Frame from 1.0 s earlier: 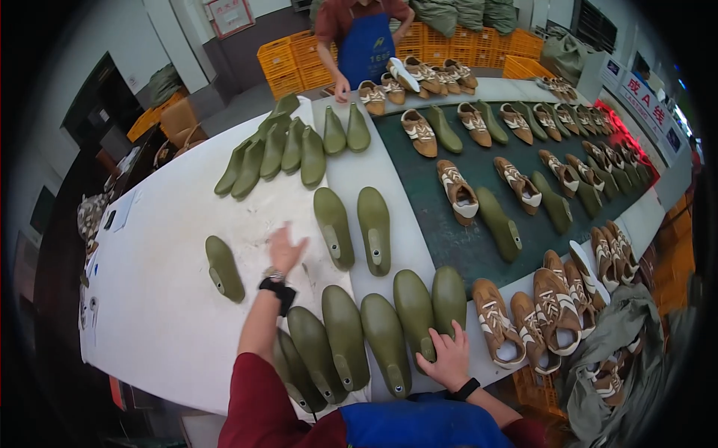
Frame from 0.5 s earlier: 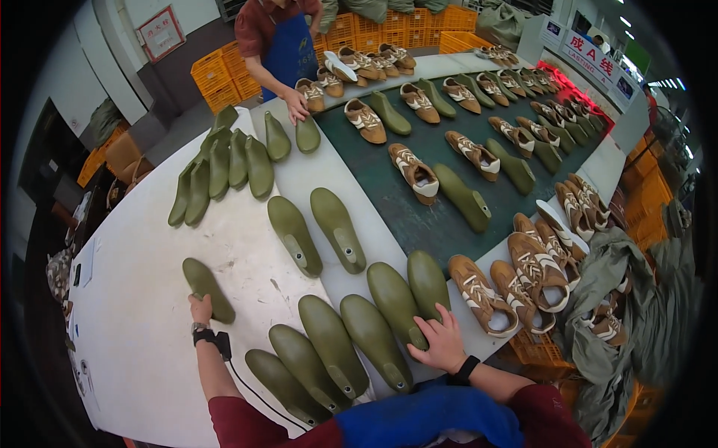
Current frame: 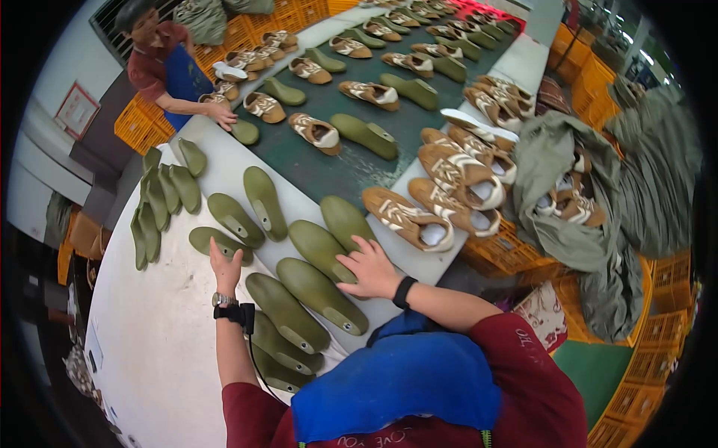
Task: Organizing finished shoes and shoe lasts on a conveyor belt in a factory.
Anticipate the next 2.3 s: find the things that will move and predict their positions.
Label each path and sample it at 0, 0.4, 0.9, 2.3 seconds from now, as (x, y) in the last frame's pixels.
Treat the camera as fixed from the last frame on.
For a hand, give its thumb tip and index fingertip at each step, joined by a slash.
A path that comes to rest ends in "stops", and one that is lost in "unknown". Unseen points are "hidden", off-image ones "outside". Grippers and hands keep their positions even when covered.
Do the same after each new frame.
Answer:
brown sneaker with white stripes: (406, 218) (400, 219) (401, 238) (461, 201)
left hand: (239, 254)/(215, 244) (388, 318)/(387, 290) (402, 260)/(387, 240) (416, 213)/(409, 191)
right hand: (341, 285)/(338, 258) (424, 255)/(418, 238) (432, 280)/(421, 276) (487, 211)/(487, 213)

